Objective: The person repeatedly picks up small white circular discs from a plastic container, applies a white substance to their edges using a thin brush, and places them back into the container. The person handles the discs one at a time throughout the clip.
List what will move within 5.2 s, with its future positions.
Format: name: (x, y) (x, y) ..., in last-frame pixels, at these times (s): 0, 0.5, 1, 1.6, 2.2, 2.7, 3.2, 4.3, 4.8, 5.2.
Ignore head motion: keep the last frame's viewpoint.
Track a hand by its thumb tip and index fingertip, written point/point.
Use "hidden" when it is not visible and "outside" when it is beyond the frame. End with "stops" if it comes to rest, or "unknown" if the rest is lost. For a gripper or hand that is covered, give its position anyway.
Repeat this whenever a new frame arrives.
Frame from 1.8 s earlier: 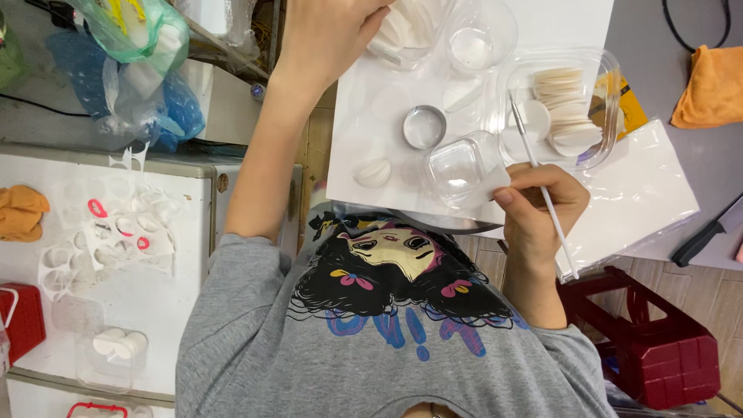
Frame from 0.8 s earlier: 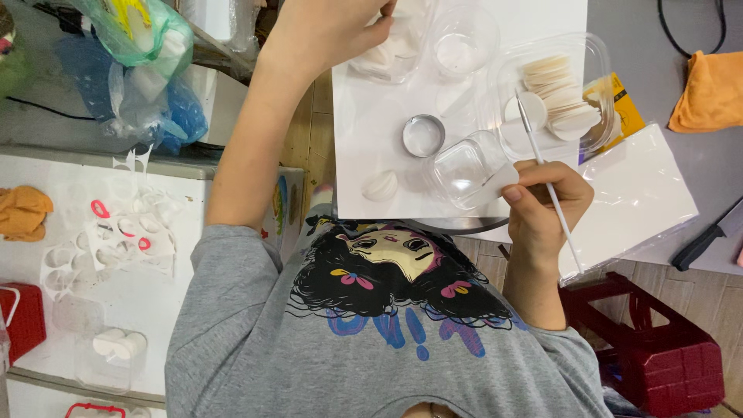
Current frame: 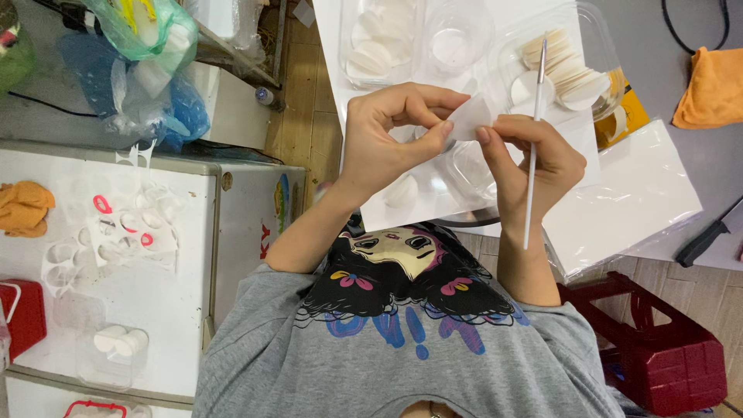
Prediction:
thin white brush: (534, 142) (533, 145) (535, 142) (537, 141) (535, 138) (527, 154) (511, 146) (662, 118) (588, 109) (554, 101)
small white paper disc: (469, 118) (469, 120) (472, 121) (470, 120) (473, 121) (466, 143) (432, 155) (393, 146) hidden hidden
small white paper disc: hidden hidden hidden hidden hidden hidden hidden (539, 93) (539, 99) (489, 128)
left hand: (448, 127)/(435, 135) (449, 130)/(438, 138) (452, 132)/(441, 138) (448, 131)/(438, 139) (454, 144)/(444, 141) (457, 140)/(437, 113) (454, 147)/(435, 128) (385, 132)/(381, 114) (414, 139)/(414, 125) (477, 127)/(480, 111)
right hand: (482, 127)/(497, 122) (481, 127)/(496, 121) (483, 127)/(499, 123) (484, 128)/(499, 122) (484, 125)/(500, 121) (473, 145)/(488, 143) (457, 137)/(471, 131) (615, 115)/(627, 107) (549, 117)/(564, 110) (510, 125)/(529, 128)

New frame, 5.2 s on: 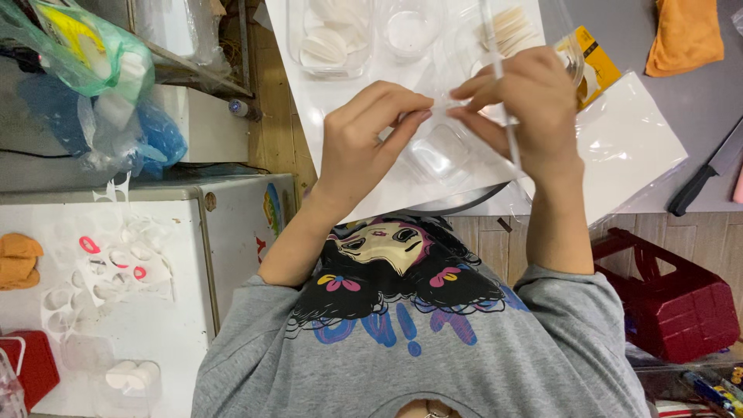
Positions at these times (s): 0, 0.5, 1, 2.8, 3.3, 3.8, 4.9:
thin white brush: (499, 72) (524, 66) (518, 84) (507, 60) (505, 60) (525, 55) (540, 65)
small white paper disc: (440, 110) (402, 120) (400, 122) (395, 121) (394, 120) (393, 122) (405, 112)
clear plastic tray of stacked discs: (517, 52) (517, 52) (517, 52) (513, 51) (517, 53) (516, 62) (511, 75)
left hand: (426, 112)/(424, 95) (396, 121)/(392, 107) (393, 122)/(388, 108) (391, 124)/(387, 110) (389, 124)/(384, 110) (387, 124)/(382, 111) (407, 120)/(403, 105)
right hand: (462, 104)/(480, 104) (507, 82)/(514, 82) (488, 98)/(501, 91) (494, 90)/(498, 79) (493, 90)/(498, 82) (499, 82)/(514, 65) (502, 79)/(505, 44)

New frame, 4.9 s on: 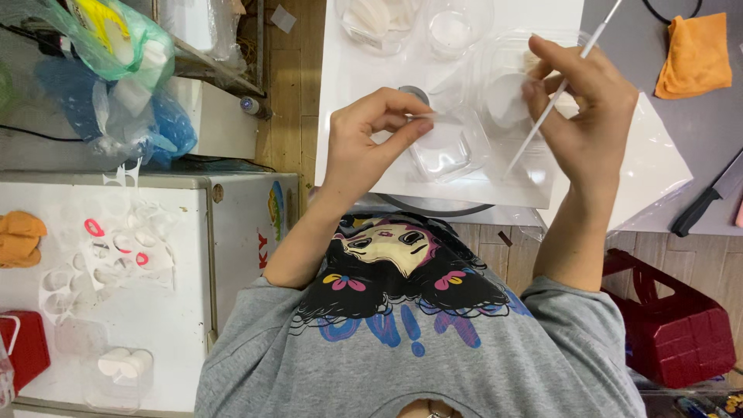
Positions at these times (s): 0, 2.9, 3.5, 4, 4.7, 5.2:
thin white brush: (567, 79) (557, 111) (546, 102) (545, 106) (525, 114) (558, 114)
small white paper disc: (427, 116) (497, 89) (487, 84) (486, 87) (464, 105) (500, 104)
small white paper disc: hidden hidden (364, 92) (368, 85) (421, 114) (416, 98)
right hand: (526, 90)/(533, 56) (514, 89)/(526, 91) (504, 83)/(515, 87) (503, 87)/(516, 87) (478, 102)/(490, 101) (501, 95)/(512, 99)

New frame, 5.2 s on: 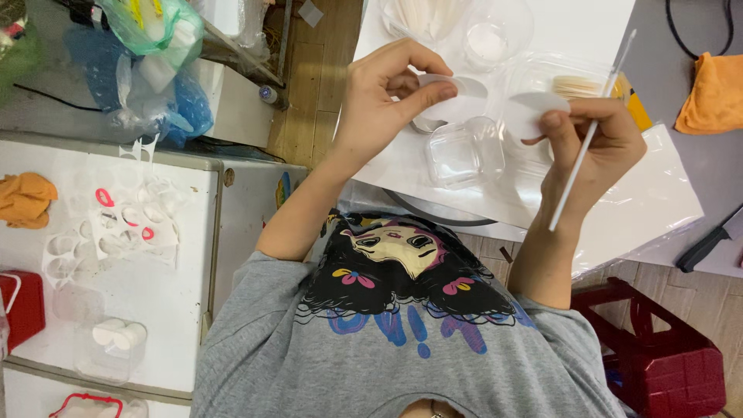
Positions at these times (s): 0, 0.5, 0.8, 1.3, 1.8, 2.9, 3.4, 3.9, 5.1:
thin white brush: (592, 130) (542, 120) (536, 135) (540, 134) (541, 146) (548, 151) (536, 154) (557, 159) (541, 176)
small white paper disc: (534, 115) (482, 122) (474, 107) (483, 102) (482, 129) (500, 147) (498, 171) (496, 150) (471, 166)
small white paper disc: (453, 99) (473, 120) (469, 105) (480, 102) (480, 129) (498, 147) (497, 171) (495, 151) (471, 166)
left hand: (455, 92)/(448, 79) (482, 111)/(493, 90) (485, 104)/(498, 66) (458, 99)/(479, 71) (461, 148)/(482, 98) (470, 151)/(493, 119) (463, 152)/(493, 131) (471, 185)/(483, 174) (447, 191)/(458, 153)
right hand: (536, 106)/(546, 111) (490, 114)/(512, 122) (491, 123)/(494, 116) (502, 116)/(498, 106) (501, 132)/(495, 122) (536, 158)/(528, 154) (551, 166)/(521, 167) (504, 153)/(519, 144) (446, 193)/(473, 182)

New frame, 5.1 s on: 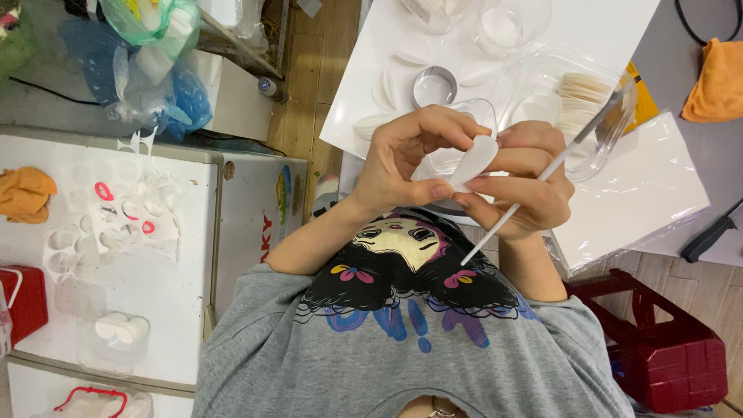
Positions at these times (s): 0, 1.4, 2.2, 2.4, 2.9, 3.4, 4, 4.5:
thin white brush: (546, 173) (582, 207) (589, 192) (592, 187) (589, 180) (564, 182) (617, 186) (529, 161)
small white paper disc: (474, 163) (436, 163) (435, 166) (437, 146) (419, 143) hidden hidden (486, 183)
small white paper disc: (474, 163) (436, 163) (435, 166) (437, 146) (419, 143) hidden hidden (486, 183)
left hand: (450, 188)/(461, 149) (401, 164)/(436, 151) (401, 166)/(437, 152) (415, 165)/(429, 120) (409, 161)/(438, 95) (419, 181)/(459, 115) (425, 188)/(462, 124) (444, 189)/(463, 134)
right hand: (448, 190)/(476, 179) (575, 235)/(578, 194) (551, 204)/(556, 177) (540, 174)/(547, 162) (549, 163)/(530, 144) (509, 164)/(492, 145) (613, 190)/(561, 154) (507, 180)/(506, 181)

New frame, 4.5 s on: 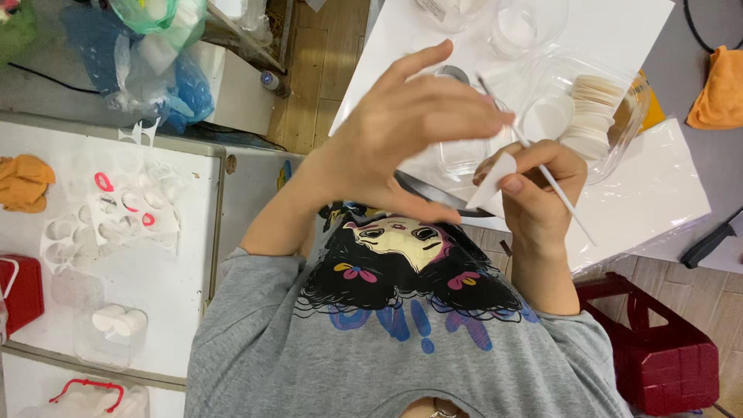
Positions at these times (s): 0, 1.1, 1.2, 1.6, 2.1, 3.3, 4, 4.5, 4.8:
thin white brush: (536, 160) (545, 144) (547, 144) (551, 145) (540, 142) (529, 145) (518, 122) (508, 119) (502, 104)
small white paper disc: (492, 181) (478, 130) (478, 130) (480, 132) (473, 128) (462, 146) (452, 128) (445, 114) (439, 109)
small white paper disc: (492, 181) (478, 130) (478, 130) (480, 132) (473, 128) (462, 146) (452, 128) (445, 114) (439, 109)
left hand: (450, 185)/(473, 130) (468, 118)/(459, 117) (468, 119)/(465, 110) (458, 125)/(446, 127) (455, 125)/(448, 134) (457, 136)/(448, 107) (461, 112)/(446, 99) (423, 107)/(438, 87) (397, 93)/(401, 79)
right hand: (513, 179)/(512, 180) (484, 151)/(504, 149) (487, 148)/(506, 147) (490, 151)/(508, 148) (483, 139)/(499, 136) (472, 142)/(490, 142) (452, 107)/(476, 101) (467, 106)/(475, 104) (463, 97)/(472, 93)

